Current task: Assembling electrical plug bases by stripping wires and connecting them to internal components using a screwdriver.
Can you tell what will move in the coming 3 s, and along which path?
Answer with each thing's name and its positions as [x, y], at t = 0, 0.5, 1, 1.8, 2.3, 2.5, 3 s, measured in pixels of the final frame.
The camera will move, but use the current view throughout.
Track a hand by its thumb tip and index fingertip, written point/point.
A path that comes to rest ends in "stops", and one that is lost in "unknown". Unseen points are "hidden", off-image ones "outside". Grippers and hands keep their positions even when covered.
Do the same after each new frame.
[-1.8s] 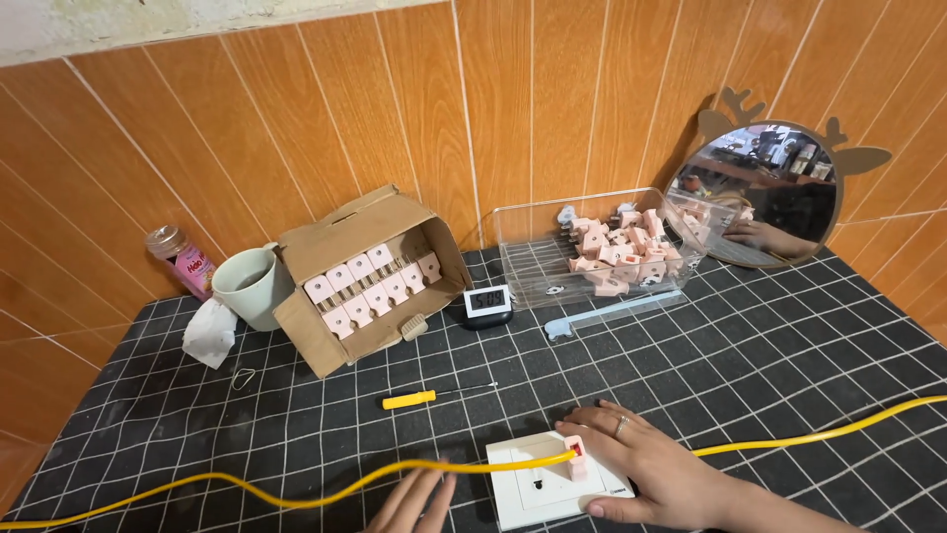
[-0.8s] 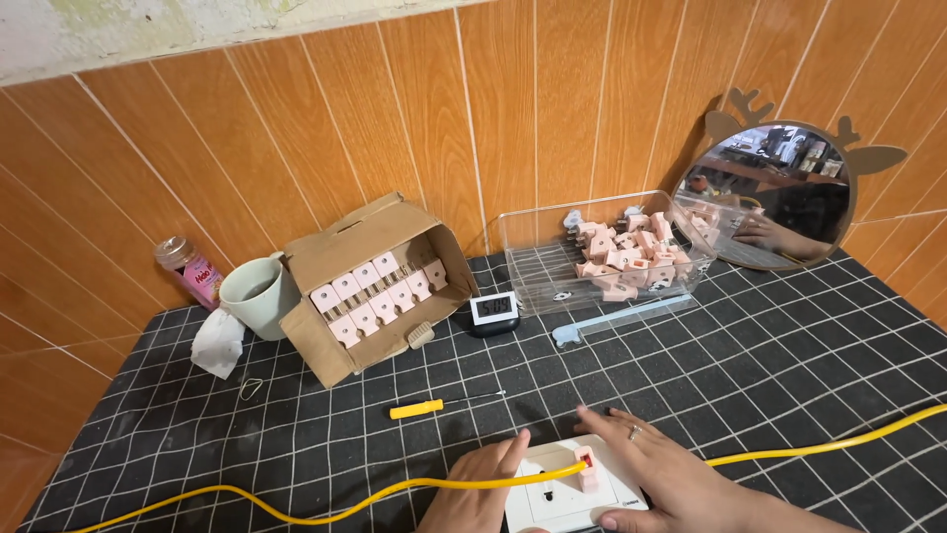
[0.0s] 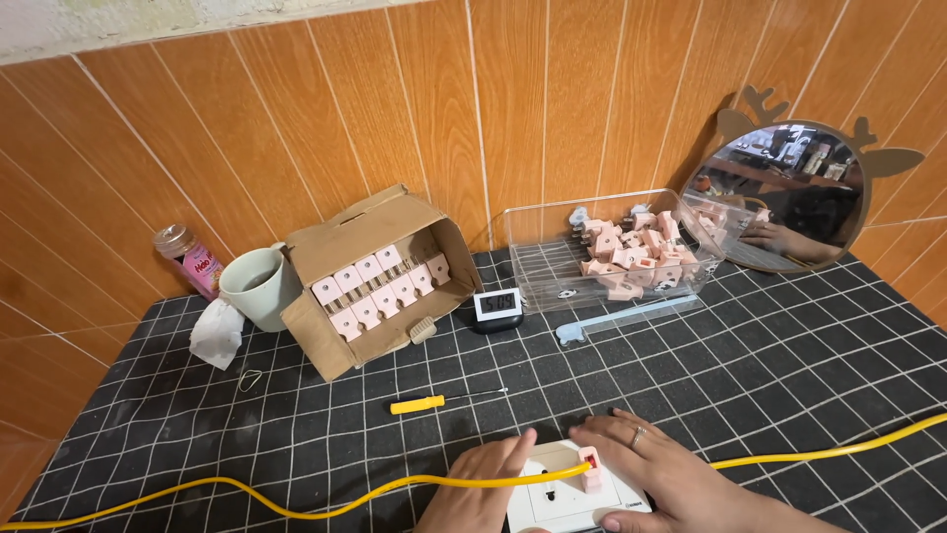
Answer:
left hand: outside/[534, 433] [537, 509]/[533, 432] [540, 506]/[530, 432] outside/[539, 443] [554, 532]/[539, 446] [547, 523]/[539, 449] [552, 532]/[543, 452]

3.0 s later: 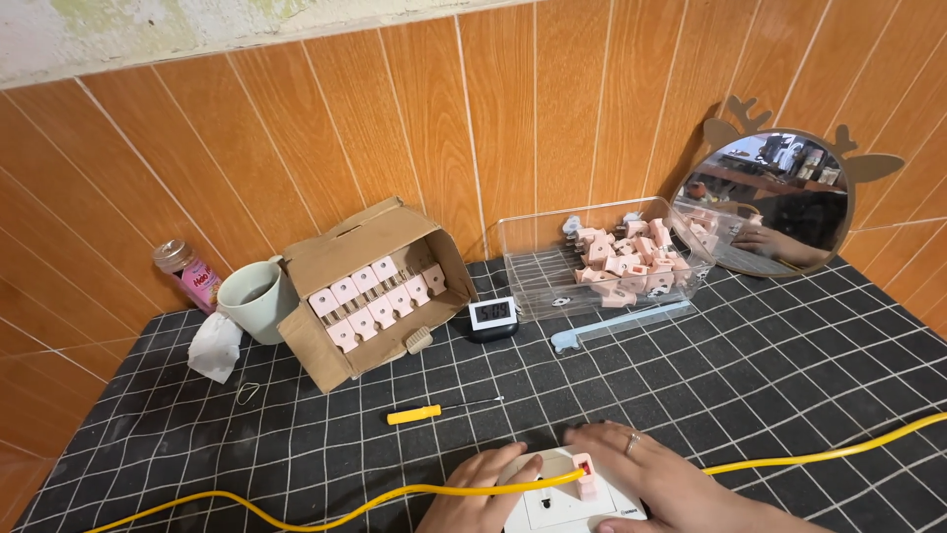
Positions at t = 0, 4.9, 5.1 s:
right hand: [595, 526]/[573, 432] outside/[582, 421] [600, 529]/[595, 397]

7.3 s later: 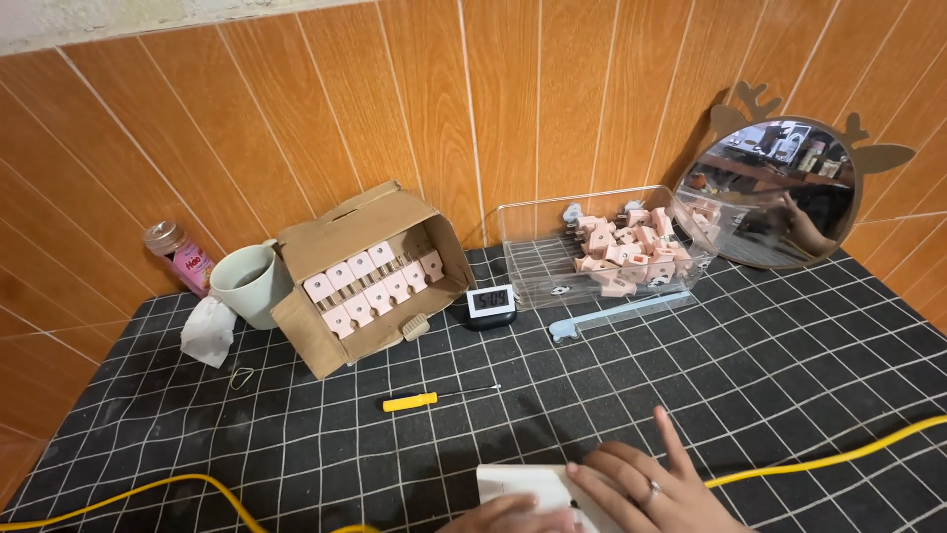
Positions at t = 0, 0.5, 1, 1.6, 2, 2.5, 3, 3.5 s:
white socket box with yellow cord: [550, 502] [564, 477] stops
left hand: outside/[584, 512] [546, 523]/[551, 456] [557, 528]/[567, 467] [529, 520]/[512, 422] [531, 524]/[524, 429] [531, 530]/[532, 433] [522, 432]/[514, 443] [509, 489]/[527, 428]
right hand: [596, 520]/[573, 460] [591, 526]/[571, 425] stops

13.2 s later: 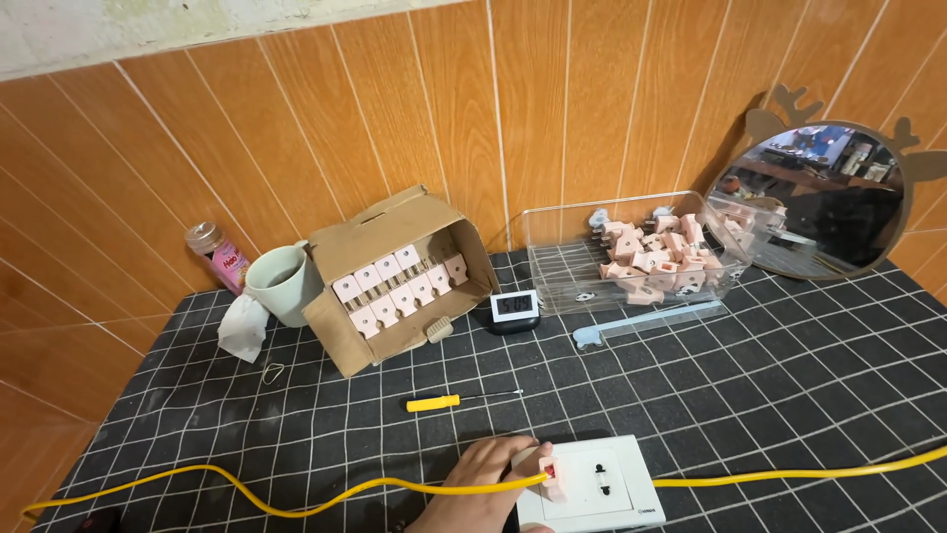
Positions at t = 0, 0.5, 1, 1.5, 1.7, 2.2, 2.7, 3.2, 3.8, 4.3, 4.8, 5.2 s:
white socket box with yellow cord: [586, 486] [584, 486] [586, 494] [583, 493] [657, 435] [789, 339] stops
pink plug with yellow cord: [550, 477] [550, 477] [550, 481] [523, 470] [528, 456] [548, 452] [554, 428] [563, 410] [561, 407] stops
yellow-handled screwdriver: [454, 400] [454, 400] [454, 400] [454, 400] [454, 400] [454, 400] [454, 400] [450, 396] [351, 341] [354, 336] [492, 433] [498, 441]
left hand: outside/[555, 443] outside/[552, 440] outside/[555, 451] [509, 472]/[525, 449] [517, 464]/[530, 436] [499, 444]/[538, 433] [502, 440]/[531, 446] [431, 416]/[449, 386] [350, 347]/[335, 346] [365, 348]/[345, 342] [476, 439]/[493, 432] [480, 460]/[497, 436]

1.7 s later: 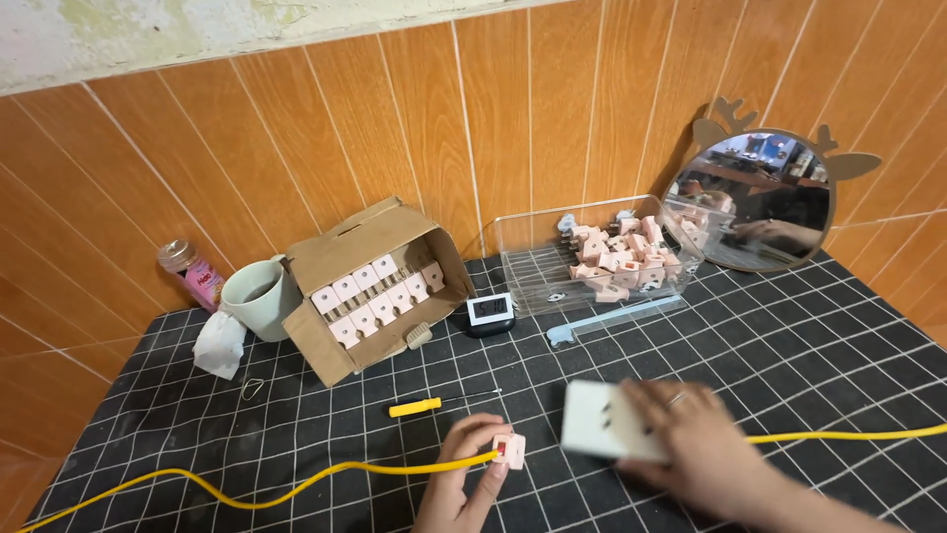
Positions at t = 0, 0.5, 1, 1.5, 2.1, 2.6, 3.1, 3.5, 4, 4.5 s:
white socket box with yellow cord: [629, 423] [742, 326] stops
pink plug with yellow cord: [509, 450] [528, 445] [534, 422] [541, 405] stops
yellow-handled screwdriver: [436, 403] [436, 403] [436, 403] [433, 400] [334, 351] [337, 346] [474, 428] [480, 437] [469, 430] [459, 428]
left hand: [499, 458]/[511, 431] [481, 441]/[519, 428] [484, 437]/[512, 441] [416, 420]/[431, 390] [332, 357]/[318, 357] [348, 357]/[328, 353] [459, 436]/[475, 427] [464, 457]/[479, 432] [467, 449]/[464, 422] [446, 425]/[454, 419]
right hand: [621, 468]/[625, 382] [684, 344]/[725, 298] [532, 405]/[525, 426] [551, 395]/[518, 389] [548, 387]/[520, 387] [548, 386]/[519, 386] [551, 392]/[519, 385] [549, 397]/[519, 389] [542, 410]/[524, 385] [541, 415]/[529, 384]

